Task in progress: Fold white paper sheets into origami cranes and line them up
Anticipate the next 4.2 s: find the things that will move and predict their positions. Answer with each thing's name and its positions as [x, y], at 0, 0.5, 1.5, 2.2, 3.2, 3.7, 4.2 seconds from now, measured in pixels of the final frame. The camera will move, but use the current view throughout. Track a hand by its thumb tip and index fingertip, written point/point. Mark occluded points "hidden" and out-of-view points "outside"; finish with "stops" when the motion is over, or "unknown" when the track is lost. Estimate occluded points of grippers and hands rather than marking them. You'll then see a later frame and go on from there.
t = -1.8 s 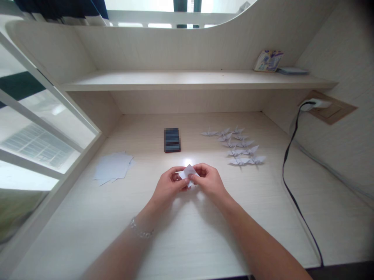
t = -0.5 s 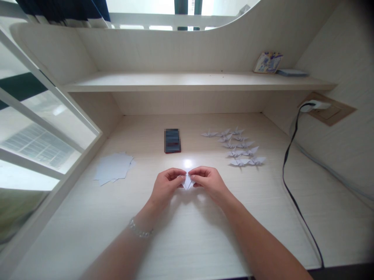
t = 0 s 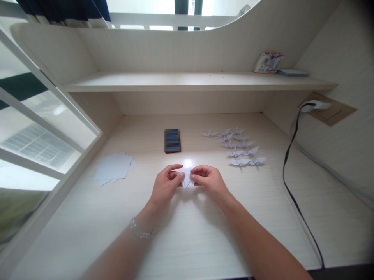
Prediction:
partly folded white origami paper: [186, 177] [187, 176] [191, 180] [195, 173] [190, 176] [188, 171] [187, 172]
left hand: [186, 175]/[184, 167] [189, 177]/[187, 169] [192, 186]/[191, 175] [190, 178]/[191, 177] [187, 180]/[188, 181] [177, 168]/[178, 166] [184, 172]/[183, 170]
right hand: [191, 176]/[190, 173] [190, 177]/[192, 174] [191, 175]/[198, 171] [196, 168]/[201, 166] [192, 172]/[192, 174] [194, 169]/[193, 170] [191, 173]/[188, 171]

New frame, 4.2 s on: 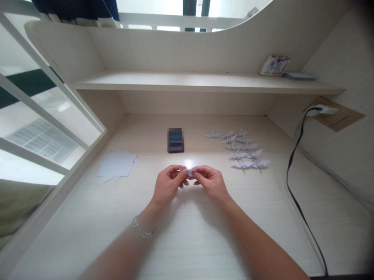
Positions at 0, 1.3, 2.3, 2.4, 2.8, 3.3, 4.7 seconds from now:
partly folded white origami paper: [190, 173] [191, 171] [187, 182] [188, 181] [187, 183] [186, 183] [188, 178]
left hand: [187, 172]/[186, 170] [186, 174]/[188, 166] [193, 183]/[194, 173] [192, 182]/[193, 173] [192, 182]/[192, 175] [190, 181]/[191, 176] [185, 179]/[189, 170]

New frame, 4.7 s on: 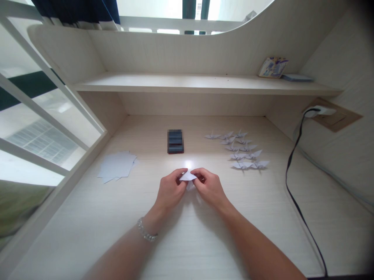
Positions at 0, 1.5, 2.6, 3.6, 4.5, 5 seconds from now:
partly folded white origami paper: [188, 178] [186, 181] [190, 179] [187, 180] [183, 175] [182, 174]
left hand: [185, 180]/[189, 171] [190, 176]/[192, 173] [193, 179]/[193, 168] [191, 178]/[191, 173] [181, 179]/[183, 166] [179, 178]/[181, 164]
right hand: [196, 179]/[190, 175] [192, 178]/[188, 174] [195, 172]/[193, 174] [193, 178]/[190, 176] [185, 179]/[186, 187] [188, 178]/[187, 186]

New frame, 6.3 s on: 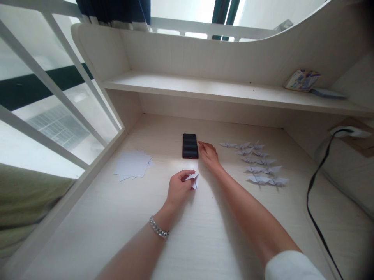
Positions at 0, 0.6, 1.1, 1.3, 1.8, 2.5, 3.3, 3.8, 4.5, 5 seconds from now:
partly folded white origami paper: [193, 180] [199, 183] [199, 183] [203, 186] [204, 190] [206, 191] [210, 185] [212, 187] [210, 186] [209, 187]
left hand: [198, 177]/[196, 173] [199, 183]/[199, 174] [200, 183]/[201, 175] [205, 185]/[204, 179] [205, 191]/[208, 182] [209, 191]/[210, 186] [207, 182]/[210, 183] [209, 185]/[213, 186] [210, 186]/[212, 184] [209, 186]/[210, 185]
right hand: [201, 146]/[198, 144] [204, 186]/[203, 195] [205, 191]/[204, 194] [210, 184]/[208, 182] [210, 189]/[206, 185] [212, 191]/[210, 186] [213, 185]/[212, 187] [213, 188]/[213, 188] [215, 185]/[210, 185] [214, 184]/[208, 184]

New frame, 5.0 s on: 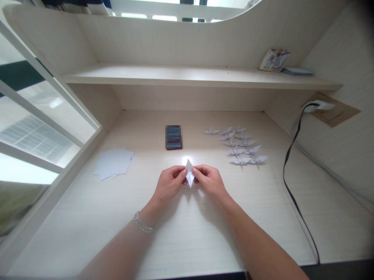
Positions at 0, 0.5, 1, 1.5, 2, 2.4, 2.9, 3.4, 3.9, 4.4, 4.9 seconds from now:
partly folded white origami paper: [190, 173] [189, 173] [188, 175] [190, 181] [192, 186] [193, 186] [189, 175] [190, 174] [190, 172] [193, 171] [194, 169]
left hand: [189, 172]/[191, 172] [190, 172]/[191, 172] [190, 173]/[190, 174] [193, 179]/[192, 183] [193, 183]/[192, 186] [193, 183]/[192, 187] [189, 172]/[190, 173] [190, 173]/[190, 172] [192, 176]/[190, 168] [193, 176]/[191, 165] [195, 177]/[190, 164]
right hand: [194, 169]/[189, 171] [193, 169]/[190, 173] [192, 170]/[189, 174] [192, 174]/[190, 175] [192, 172]/[192, 175] [193, 171]/[192, 173] [191, 172]/[188, 172] [191, 172]/[190, 173] [192, 172]/[192, 172] [195, 168]/[195, 168] [197, 166]/[197, 167]

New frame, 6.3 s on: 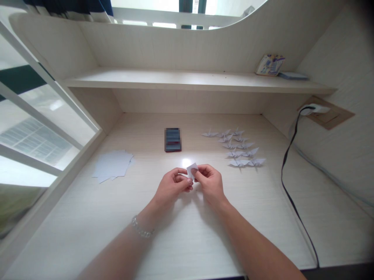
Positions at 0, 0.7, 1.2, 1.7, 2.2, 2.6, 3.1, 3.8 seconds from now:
partly folded white origami paper: [192, 172] [186, 178] stops
left hand: [192, 180]/[190, 176] [184, 175]/[186, 172] [184, 175]/[185, 171] [186, 175]/[187, 177] [190, 178]/[191, 181] [182, 172]/[183, 175] [185, 174]/[185, 177] [187, 175]/[186, 178]
right hand: [193, 170]/[194, 169] [191, 176]/[188, 172] [190, 177]/[190, 172] [189, 173]/[191, 177] [189, 175]/[189, 176] [189, 175]/[190, 177] [188, 177]/[188, 182] [189, 173]/[188, 179]

